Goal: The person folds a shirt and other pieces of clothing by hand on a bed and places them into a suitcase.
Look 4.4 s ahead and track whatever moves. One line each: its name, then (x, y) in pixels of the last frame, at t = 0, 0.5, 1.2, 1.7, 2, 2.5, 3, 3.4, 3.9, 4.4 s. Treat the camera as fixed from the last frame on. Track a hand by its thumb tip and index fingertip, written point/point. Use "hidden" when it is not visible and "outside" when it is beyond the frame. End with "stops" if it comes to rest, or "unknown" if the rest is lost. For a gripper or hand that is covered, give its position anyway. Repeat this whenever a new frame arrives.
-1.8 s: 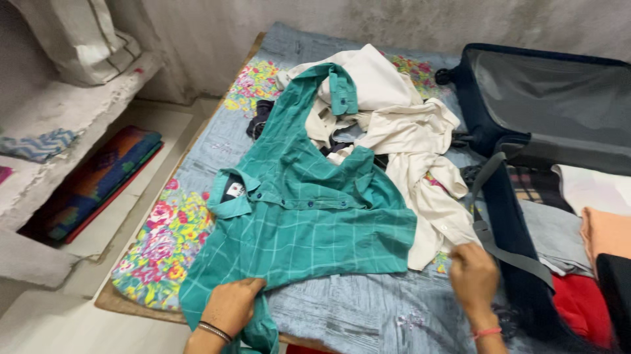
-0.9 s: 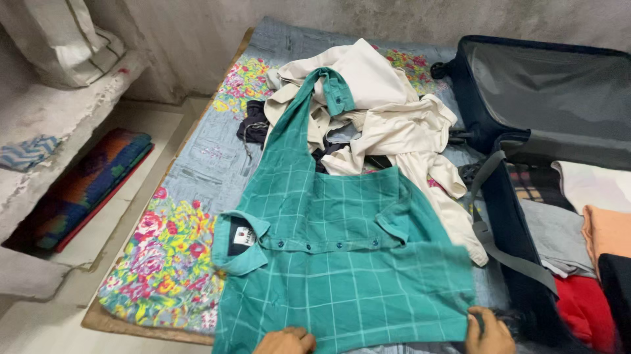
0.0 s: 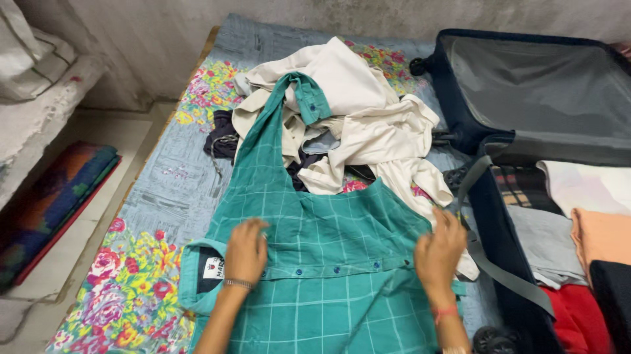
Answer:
teal checked shirt: (323, 273) (329, 262) (328, 255) (325, 261) (324, 263) (323, 264) (324, 263) (321, 265) (316, 271) (311, 265)
left hand: (263, 238)/(264, 225) (212, 189)/(203, 187) (341, 267)/(344, 250) (396, 302)/(392, 267) (395, 302)/(392, 267) (393, 301)/(391, 267) (392, 302)/(391, 267) (382, 301)/(381, 268) (203, 317)/(189, 314) (195, 314)/(177, 305)
right hand: (427, 237)/(433, 212) (404, 178)/(403, 170) (450, 225)/(454, 228) (433, 273)/(444, 258) (436, 269)/(443, 263) (438, 236)/(444, 238) (405, 263)/(413, 236) (385, 288)/(392, 257) (334, 325)/(336, 296) outside

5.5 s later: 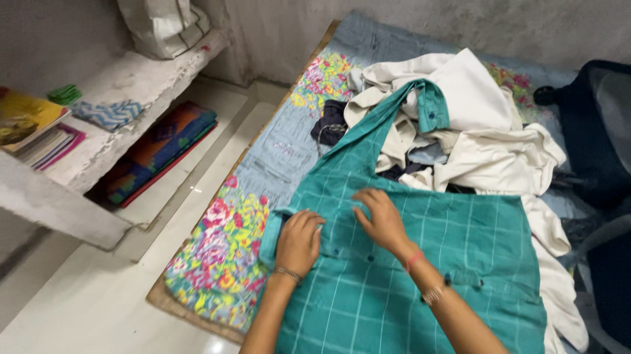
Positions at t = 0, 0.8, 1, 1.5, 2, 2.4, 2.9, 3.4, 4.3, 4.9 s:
teal checked shirt: (402, 265) (397, 252) (398, 260) (406, 294) (389, 332) (385, 327) (383, 337) (388, 351) (381, 342) (376, 339)
left hand: (318, 228)/(320, 220) (325, 207)/(315, 186) (323, 209)/(312, 187) (318, 213)/(307, 190) (277, 302)/(288, 267) (266, 314)/(269, 293) (251, 321)/(255, 306) (289, 352)/(294, 336) (320, 332)/(324, 306) (329, 335)/(330, 306)
right hand: (355, 209)/(355, 197) (363, 182)/(380, 175) (401, 230)/(405, 231) (317, 346)/(317, 315) outside outside outside outside outside/(384, 341) outside

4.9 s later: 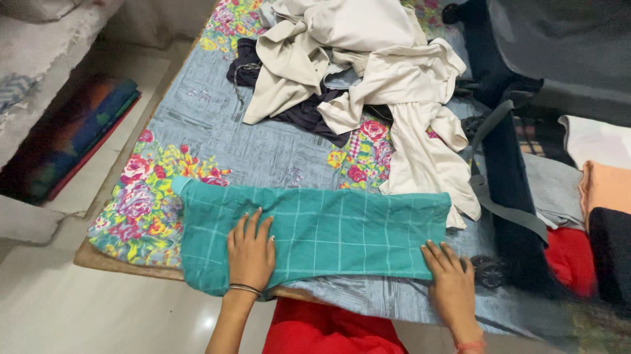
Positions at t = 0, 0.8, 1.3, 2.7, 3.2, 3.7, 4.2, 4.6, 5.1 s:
teal checked shirt: (314, 236) (318, 241) (326, 233) (319, 227) (316, 224) (329, 223) (340, 229) (329, 229) (328, 230)
left hand: (272, 241)/(269, 218) (272, 207)/(263, 182) (228, 196)/(218, 176) (250, 265)/(257, 260) (235, 225)/(247, 219) (258, 211)/(253, 213) (265, 221)/(248, 220) (278, 213)/(272, 190) (300, 248)/(327, 221)
right hand: (438, 283)/(423, 246) (407, 222)/(425, 198) (275, 271)/(262, 244) (246, 328)/(244, 312) (314, 222)/(273, 213) (369, 229)/(329, 206) (445, 217)/(402, 207) (456, 234)/(442, 229) (448, 225)/(455, 222)

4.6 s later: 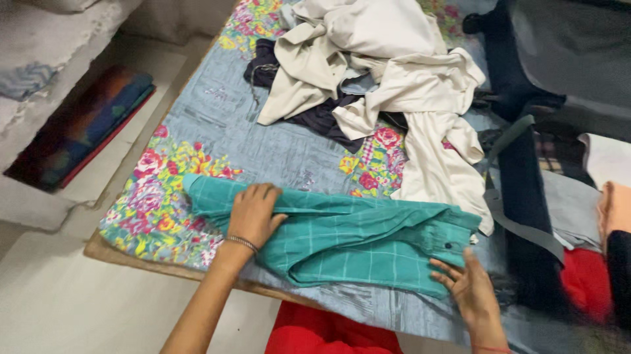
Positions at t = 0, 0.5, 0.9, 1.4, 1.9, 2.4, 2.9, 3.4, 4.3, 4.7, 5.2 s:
teal checked shirt: (335, 236) (334, 237) (332, 235) (330, 235) (325, 236) (331, 237) (323, 237) stops
left hand: (285, 218)/(281, 193) (305, 254)/(335, 228) (296, 266)/(328, 245) (293, 267)/(322, 247) (288, 268)/(316, 250) (278, 227)/(272, 200) (245, 216)/(219, 221) (319, 252)/(318, 221) (261, 225)/(254, 200) (229, 216)/(181, 198) (231, 215)/(183, 187)
right hand: (465, 249)/(450, 243) (456, 238)/(464, 236) (463, 235)/(469, 238) (472, 245)/(492, 232) (444, 252)/(438, 224) (464, 223)/(473, 198) (441, 236)/(445, 210) (372, 239)/(381, 209) (323, 247)/(331, 215) (265, 250)/(268, 214) (261, 245)/(268, 209)

